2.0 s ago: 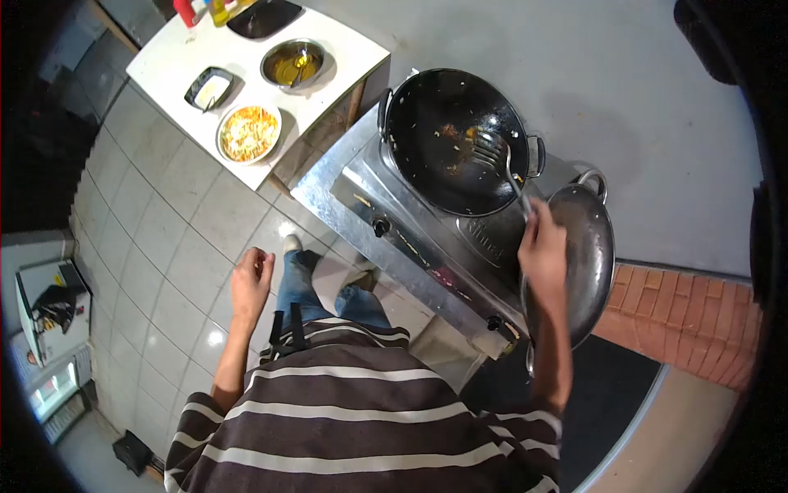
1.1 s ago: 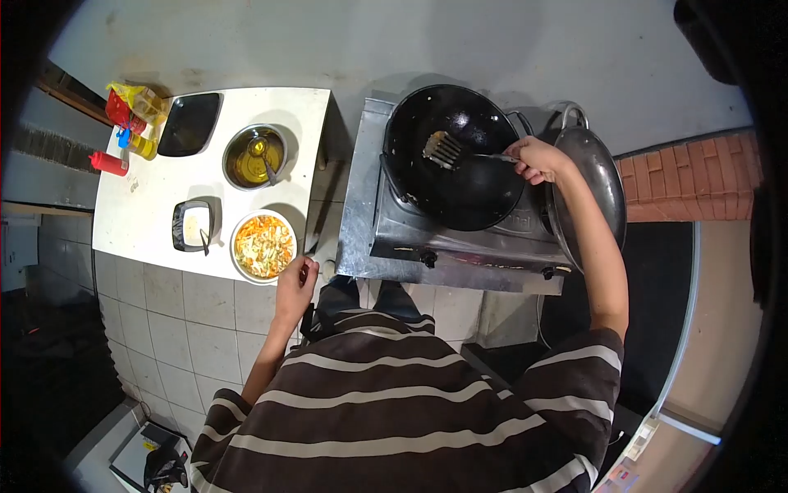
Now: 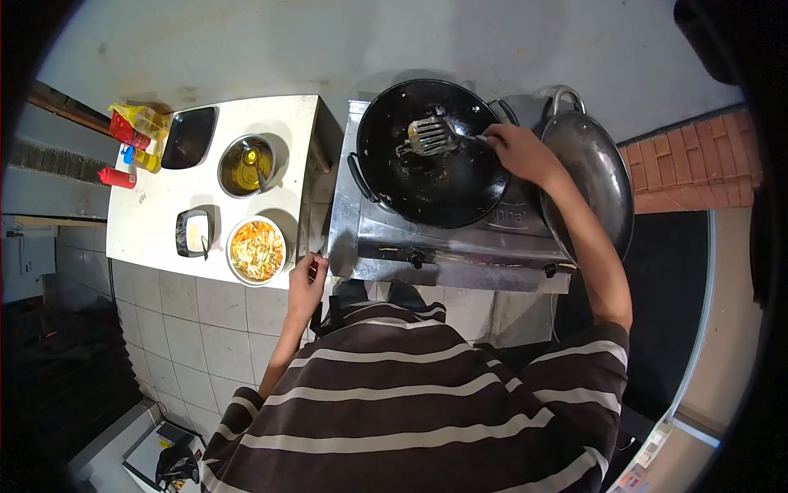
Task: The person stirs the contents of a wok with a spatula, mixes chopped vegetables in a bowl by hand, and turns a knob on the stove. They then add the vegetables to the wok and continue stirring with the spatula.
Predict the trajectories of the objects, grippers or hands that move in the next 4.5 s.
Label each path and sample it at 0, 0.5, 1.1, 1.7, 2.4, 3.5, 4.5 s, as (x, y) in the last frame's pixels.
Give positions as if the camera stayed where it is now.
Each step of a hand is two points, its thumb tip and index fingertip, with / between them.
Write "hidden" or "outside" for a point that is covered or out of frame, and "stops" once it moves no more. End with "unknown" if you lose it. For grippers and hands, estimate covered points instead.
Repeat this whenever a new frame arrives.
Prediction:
metal slotted spatula: (458, 139) (470, 201) (457, 194) (462, 184) (451, 189) (458, 205) (458, 205)
white bowl of chopped vegetables: (256, 249) (256, 249) (256, 249) (256, 249) (256, 249) (259, 250) (253, 267)
left hand: (326, 259)/(323, 266) (328, 251)/(327, 257) (327, 251)/(327, 257) (321, 248)/(322, 253) (297, 259)/(297, 265) (243, 267)/(237, 257) (232, 293)/(249, 275)
right hand: (492, 146)/(485, 144) (491, 250)/(480, 214) (463, 230)/(463, 204) (469, 223)/(473, 197) (457, 225)/(457, 206) (291, 264)/(298, 249) (273, 250)/(272, 222)

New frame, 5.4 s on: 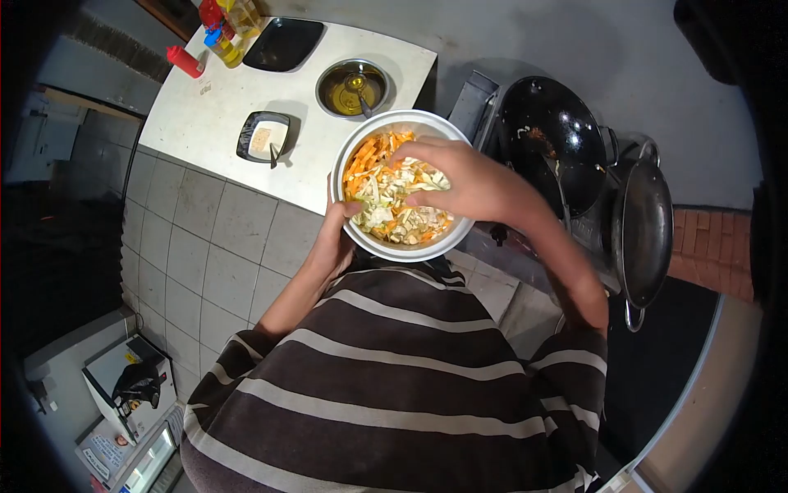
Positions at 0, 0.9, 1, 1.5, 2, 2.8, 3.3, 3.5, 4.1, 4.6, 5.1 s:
white bowl of chopped vegetables: (404, 186) (426, 200) (426, 204) (460, 244) (471, 322) (461, 364) (431, 363) (410, 357) (376, 339) (404, 354) (414, 358)
left hand: (353, 202)/(366, 183) (375, 211)/(387, 194) (374, 214)/(385, 200) (417, 256)/(422, 209) (436, 334)/(445, 292) (431, 382)/(445, 358) (418, 368)/(428, 348) (397, 352)/(411, 334) (366, 334)/(379, 325) (388, 337)/(400, 327) (426, 343)/(424, 327)
right hand: (417, 197)/(395, 160) (444, 222)/(418, 181) (460, 217)/(431, 188) (485, 268)/(467, 228) (487, 367)/(491, 340) (450, 421)/(479, 399) (446, 413)/(457, 394) (420, 411)/(438, 390) (379, 370)/(399, 359) (420, 395)/(436, 394) (420, 390)/(419, 381)

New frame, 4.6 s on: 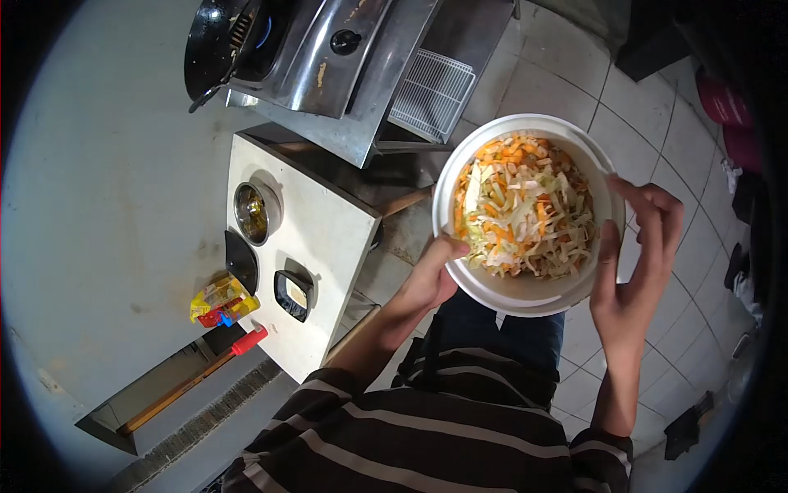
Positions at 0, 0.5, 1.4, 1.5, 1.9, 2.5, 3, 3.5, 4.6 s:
white bowl of chopped vegetables: (527, 214) (575, 175) (567, 173) (567, 173) (569, 172) (568, 161) (601, 127) (602, 124) (569, 168)
black stove knob: (345, 42) (345, 42) (339, 44) (340, 43) (342, 41) (337, 45) (331, 56) (332, 50) (303, 89)
left hand: (461, 247)/(479, 206) (513, 165)/(506, 156) (334, 43)/(330, 65) (334, 43)/(330, 64) (340, 42)/(337, 65) (332, 46)/(328, 65) (316, 71)/(328, 67) (322, 67)/(323, 60) (300, 97)/(300, 103)
right hand: (609, 226)/(617, 182) (627, 199)/(618, 189) (616, 197)/(626, 178) (616, 197)/(625, 179) (619, 196)/(624, 183) (621, 176)/(621, 159) (649, 146)/(651, 126) (651, 140)/(652, 115) (622, 183)/(623, 173)

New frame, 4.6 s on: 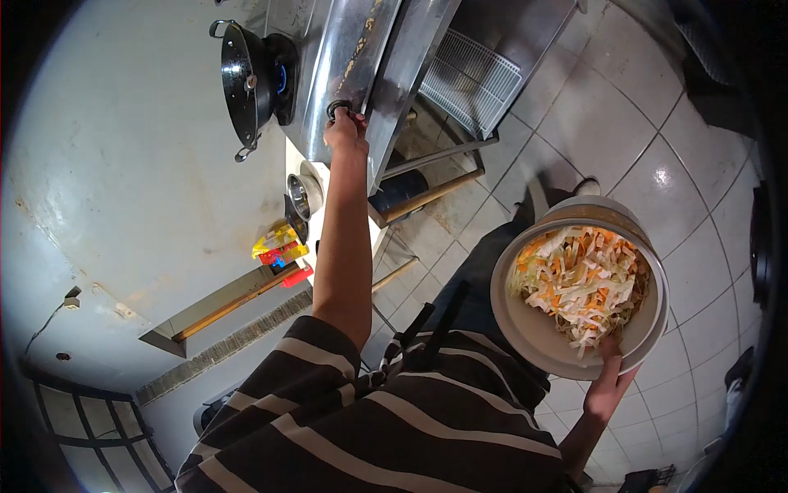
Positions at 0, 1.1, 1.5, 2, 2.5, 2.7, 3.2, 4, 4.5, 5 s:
white bowl of chopped vegetables: (580, 291) (559, 309) (422, 437) (412, 489) (316, 371) (262, 376) (198, 377) (146, 364) (162, 367) (157, 346)
black stove knob: (340, 111) (625, 79) stops
left hand: (342, 106)/(342, 111) (432, 249)/(489, 221) (364, 418)/(408, 362) (353, 479)/(389, 438) (296, 395)/(323, 352) (268, 408)/(291, 366) (225, 414)/(247, 354) (183, 401)/(206, 343) (195, 398)/(221, 341) (188, 384)/(213, 330)
right hand: (610, 344)/(632, 319) (606, 356)/(637, 299) outside/(483, 465) outside (291, 448)/(239, 397) (201, 452)/(177, 403) (170, 440)/(153, 382) (129, 455)/(112, 397) (132, 438)/(118, 373) (64, 390)/(62, 344)

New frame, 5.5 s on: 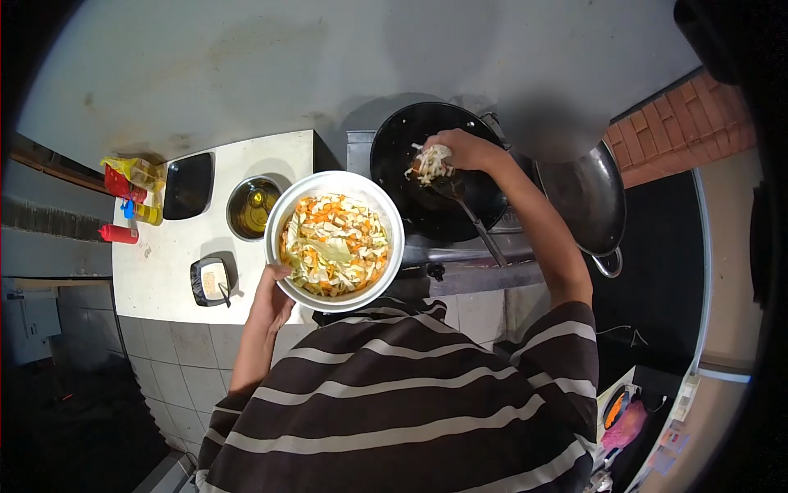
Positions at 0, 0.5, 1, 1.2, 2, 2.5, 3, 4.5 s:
white bowl of chopped vegetables: (335, 240) (358, 229) (369, 229) (372, 229) (364, 235) (366, 239) (354, 238) (356, 236)
handful of chopped vegetables: hidden hidden hidden hidden (376, 250) (388, 226) (457, 126) hidden
left hand: (284, 266)/(295, 249) (308, 249)/(313, 228) (318, 249)/(323, 225) (321, 251)/(318, 217) (314, 253)/(326, 235) (315, 258)/(330, 240) (303, 261)/(316, 247) (309, 264)/(306, 218)
right hand: (443, 164)/(425, 150) (390, 238)/(371, 210) (394, 268)/(389, 243) (388, 261)/(383, 232) (380, 281)/(379, 263) (380, 253)/(376, 239) (446, 133)/(442, 125) (363, 231)/(340, 228)

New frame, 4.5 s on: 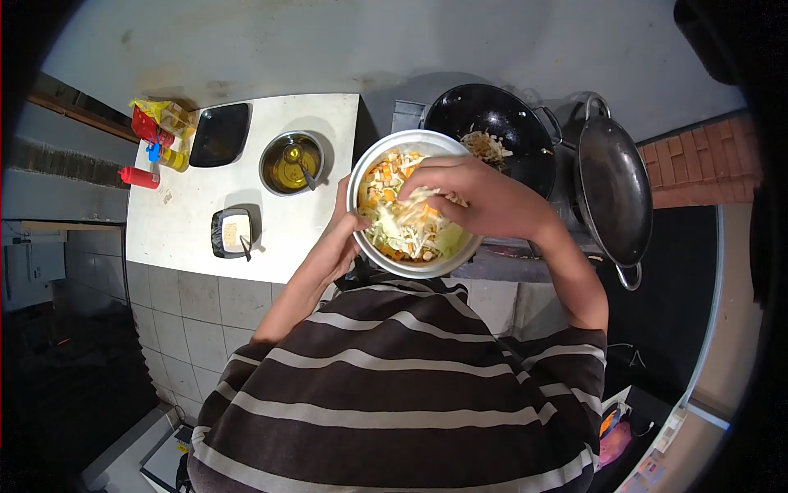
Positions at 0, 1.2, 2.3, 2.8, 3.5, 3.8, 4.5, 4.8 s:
white bowl of chopped vegetables: (416, 203) (423, 216) (394, 196) (410, 201) (414, 203) (417, 209) (398, 214) (393, 213)
handful of chopped vegetables: (425, 200) (411, 203) (500, 137) hidden hidden hidden hidden hidden
handful of chopped vegetables: hidden hidden hidden hidden (441, 196) (446, 176) hidden hidden
left hand: (366, 224)/(362, 177) (370, 234)/(371, 181) (340, 215)/(345, 196) (356, 223)/(350, 180) (361, 220)/(355, 177) (362, 229)/(358, 184) (342, 236)/(350, 221) (339, 236)/(345, 223)
right hand: (435, 198)/(413, 192) (428, 214)/(405, 202) (511, 133)/(501, 122) (463, 166)/(442, 154) (448, 208)/(428, 195) (444, 198)/(437, 187) (512, 130)/(502, 124) (537, 106)/(533, 100)

